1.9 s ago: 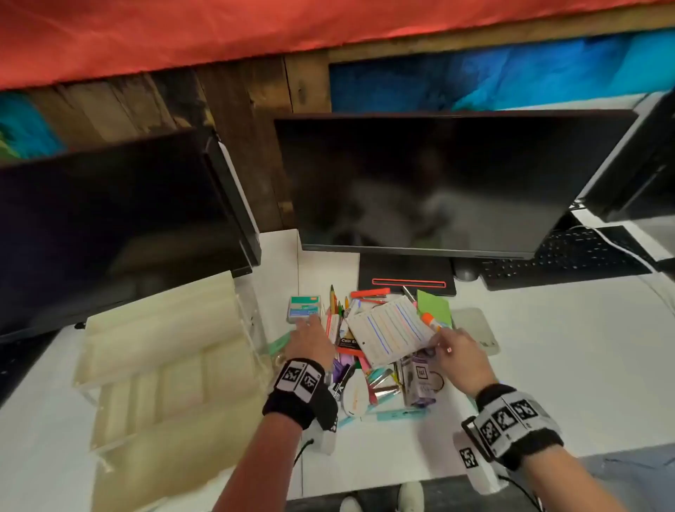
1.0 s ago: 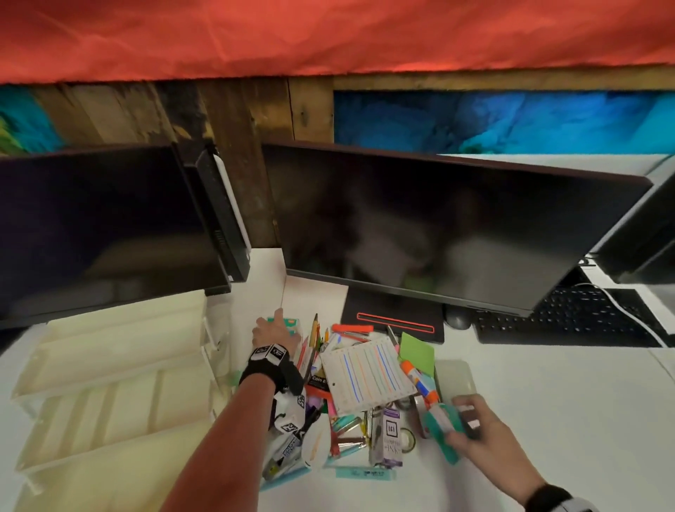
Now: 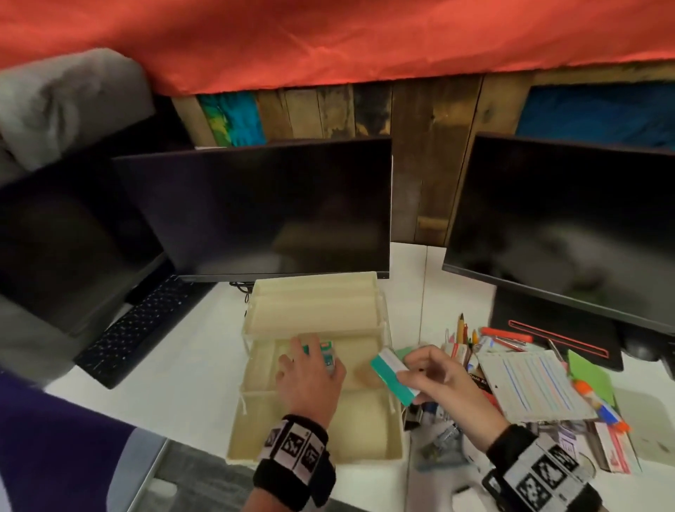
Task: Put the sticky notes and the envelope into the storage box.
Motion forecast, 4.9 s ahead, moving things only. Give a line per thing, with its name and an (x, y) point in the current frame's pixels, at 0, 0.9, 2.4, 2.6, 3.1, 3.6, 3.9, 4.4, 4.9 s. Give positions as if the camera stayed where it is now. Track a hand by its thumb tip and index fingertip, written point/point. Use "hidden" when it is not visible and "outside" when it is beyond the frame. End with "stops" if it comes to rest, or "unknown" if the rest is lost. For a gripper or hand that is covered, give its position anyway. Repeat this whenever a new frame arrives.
green and blue staple box: (394, 376) (366, 369) (310, 367) stops
white paper pack with colored stripes: (535, 385) (535, 385) (535, 385) (535, 385) (535, 385) (534, 373) (567, 346) (590, 385) (579, 405)
glue stick with orange cap: (600, 405) (600, 405) (600, 405) (600, 405) (600, 405) (600, 405) (600, 405) (600, 405) outside
left hand: (338, 356)/(313, 339) (306, 379)/(303, 369) (257, 371)/(268, 357) (263, 377)/(274, 364) (429, 392)/(440, 386) (486, 403)/(495, 403) (503, 399)/(511, 399) (593, 390)/(599, 381) (578, 398)/(579, 385)
right hand: (400, 379)/(402, 366) (358, 371)/(363, 360) (315, 374)/(304, 351) (306, 377)/(323, 368) (510, 505)/(505, 473) (526, 467)/(523, 419) (606, 365)/(591, 344) (625, 433)/(601, 423) outside

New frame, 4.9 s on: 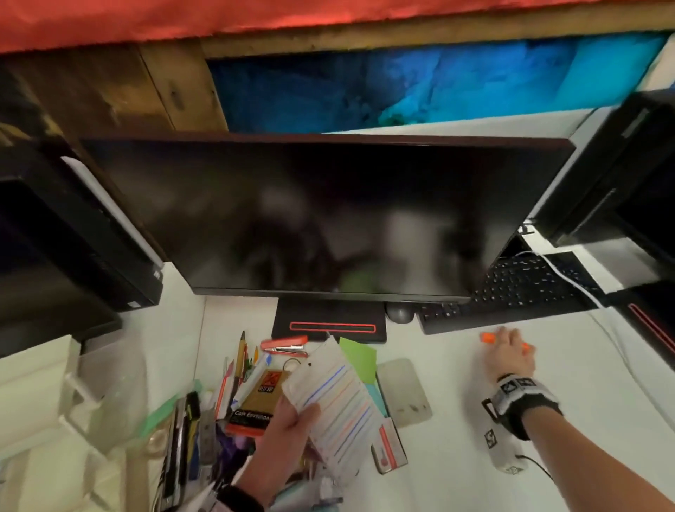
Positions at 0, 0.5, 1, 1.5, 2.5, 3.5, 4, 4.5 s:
white paper pack with colored stripes: (333, 406) (298, 407) (208, 473) (176, 501) outside outside outside (236, 484)
glue stick with orange cap: (506, 342) (440, 355) (370, 347) (329, 428) (317, 475) stops
pack of brown coin envelopes: (260, 399) (260, 399) (260, 399) (260, 399) (265, 393) (187, 504) (192, 496) (210, 474)
pink sticky note pack: (291, 411) (291, 411) (291, 411) (291, 411) (291, 411) (291, 411) (291, 418) (298, 375)
left hand: (316, 410)/(323, 391) (277, 404)/(292, 392) (181, 469)/(187, 452) (144, 499)/(150, 483) (128, 502)/(130, 475) (157, 497)/(151, 469) (153, 500)/(137, 459) (176, 470)/(159, 445)
right hand: (496, 348)/(503, 329) (440, 362)/(445, 356) (380, 357)/(373, 341) (339, 424)/(327, 398) (246, 406)/(287, 408) (212, 462)/(222, 455) (274, 442)/(269, 408) (288, 387)/(278, 383)

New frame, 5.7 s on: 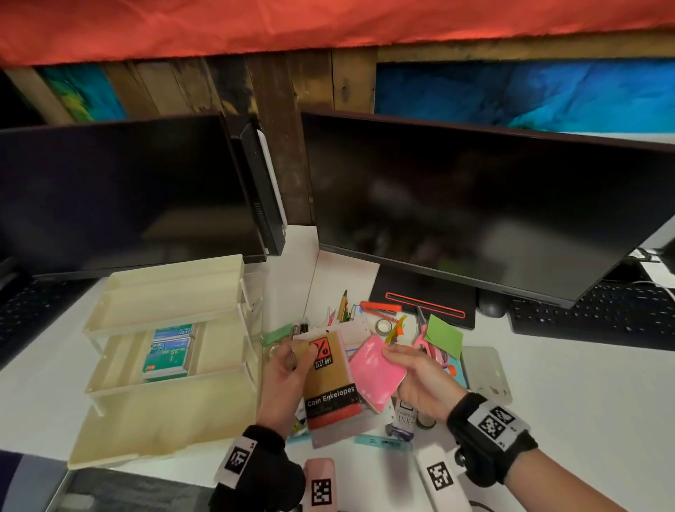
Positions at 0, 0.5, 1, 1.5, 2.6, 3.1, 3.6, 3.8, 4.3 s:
white paper pack with colored stripes: (350, 422) (334, 425) (342, 425) (368, 387) (327, 410) (294, 409) (287, 408) (296, 403) (303, 404)
pack of brown coin envelopes: (327, 379) (329, 396) (332, 400) (342, 394) (318, 388) (295, 390) (284, 383) (293, 375) (298, 382)
pink sticky note pack: (377, 372) (326, 351) (344, 366) (333, 356) (263, 360) (226, 320) (227, 317) (231, 336) (230, 324)
light green sticky note pad: (444, 336) (444, 336) (444, 336) (449, 329) (324, 336) (282, 349) (277, 344) (289, 340) (295, 341)
left hand: (315, 348)/(318, 342) (310, 339)/(308, 342) (327, 349)/(319, 341) (319, 359)/(313, 336) (288, 334)/(314, 336) (276, 340)/(289, 325) (271, 337)/(278, 318) (265, 334)/(275, 322) (285, 337)/(289, 319)
right hand: (382, 351)/(372, 351) (336, 378)/(323, 370) (336, 391)/(337, 334) (404, 340)/(404, 333) (349, 337)/(342, 319) (302, 372)/(289, 364) (291, 368)/(280, 355) (308, 351)/(303, 344) (304, 351)/(320, 361)

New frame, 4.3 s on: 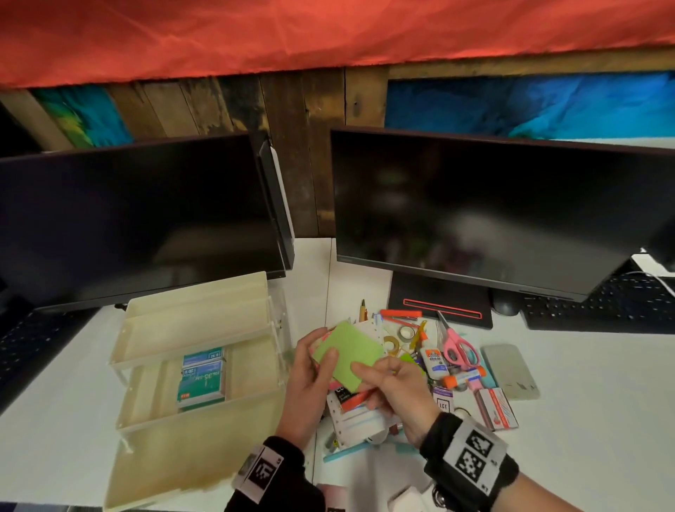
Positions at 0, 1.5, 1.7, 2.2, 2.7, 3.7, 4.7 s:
white paper pack with colored stripes: (360, 418) (255, 446) (257, 433) (244, 425) (230, 449) (235, 448) (221, 457)
pack of brown coin envelopes: (351, 396) (223, 441) (232, 427) (211, 424) (216, 428) (218, 430) (204, 432)
light green sticky note pad: (348, 355) (196, 434) (203, 427) (184, 429) (192, 431) (210, 427) (196, 433)
small lime green sticky note pad: (408, 361) (296, 417) (276, 430) (240, 447) hidden hidden hidden
left hand: (332, 352)/(333, 333) (189, 448)/(190, 438) (191, 446)/(196, 433) (176, 437)/(184, 429) (166, 455)/(169, 443) (189, 457)/(192, 417) (154, 484)/(168, 447)
right hand: (352, 365)/(369, 372) (291, 414)/(292, 410) (275, 425)/(261, 422) (215, 458)/(246, 451) (234, 429)/(238, 444) (238, 428)/(227, 417) (228, 451)/(212, 445)

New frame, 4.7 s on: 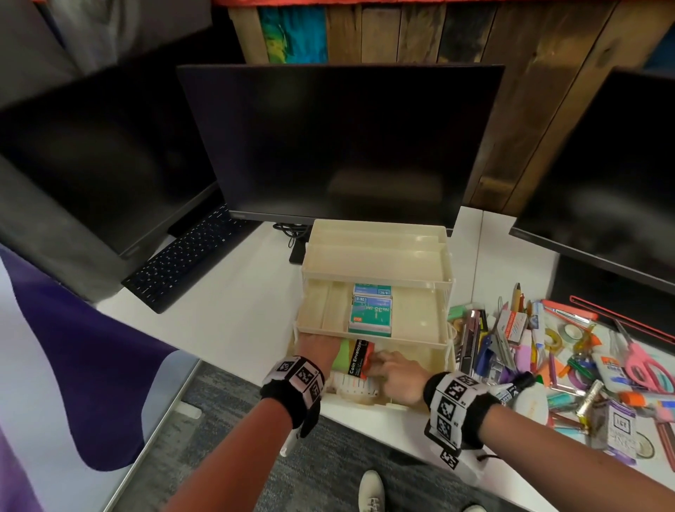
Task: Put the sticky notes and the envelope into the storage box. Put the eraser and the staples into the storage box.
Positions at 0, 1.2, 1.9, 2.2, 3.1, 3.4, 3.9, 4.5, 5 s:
light green sticky note pad: (342, 356) (325, 345) stops
small lime green sticky note pad: hidden (345, 350) (307, 337) (317, 336) (307, 339) stops
flat gray tin case: outside outside outside outside outside outside outside (483, 399) (373, 357)
left hand: (314, 385)/(325, 359) (326, 355)/(320, 360) (310, 352)/(306, 365) (322, 345)/(318, 355) (586, 386)/(579, 389) (587, 388)/(581, 390) (629, 400)/(624, 398) (382, 360)/(376, 354) (349, 358)/(349, 332)
right hand: (382, 382)/(361, 371) (345, 354)/(348, 348) (324, 342)/(315, 335) (327, 348)/(319, 339) outside outside outside (497, 390)/(480, 383) (379, 361)/(375, 358)

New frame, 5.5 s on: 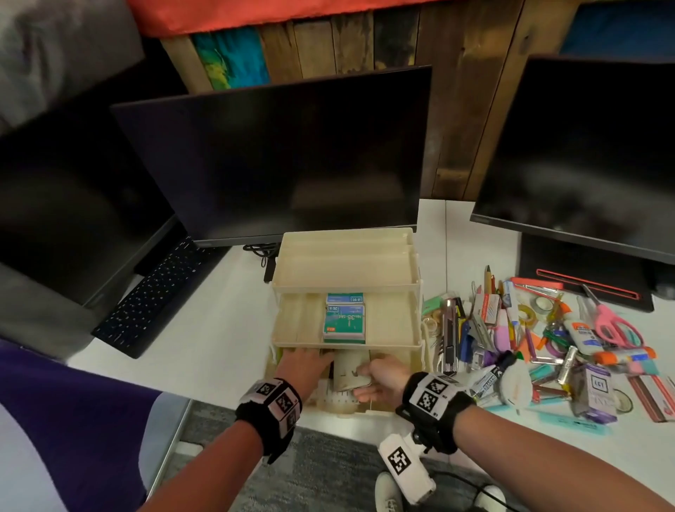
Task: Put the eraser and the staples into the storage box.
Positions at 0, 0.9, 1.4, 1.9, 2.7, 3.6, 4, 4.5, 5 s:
flat gray tin case: (351, 369) (353, 371) (340, 385) (327, 375) (316, 366) (297, 378) stops
left hand: (313, 370)/(331, 349) (325, 367)/(323, 359) (295, 367)/(319, 347) (296, 369)/(321, 339) (304, 371)/(319, 338) (261, 383)/(269, 356) (308, 378)/(308, 374) (323, 371)/(311, 389) (541, 387)/(530, 390)
right hand: (359, 374)/(358, 373) (360, 376)/(364, 361) (365, 393)/(349, 379) (350, 375)/(328, 375) (328, 370)/(321, 355) (329, 364)/(319, 352) (331, 367)/(325, 358) (342, 368)/(331, 361) (589, 382)/(615, 370)

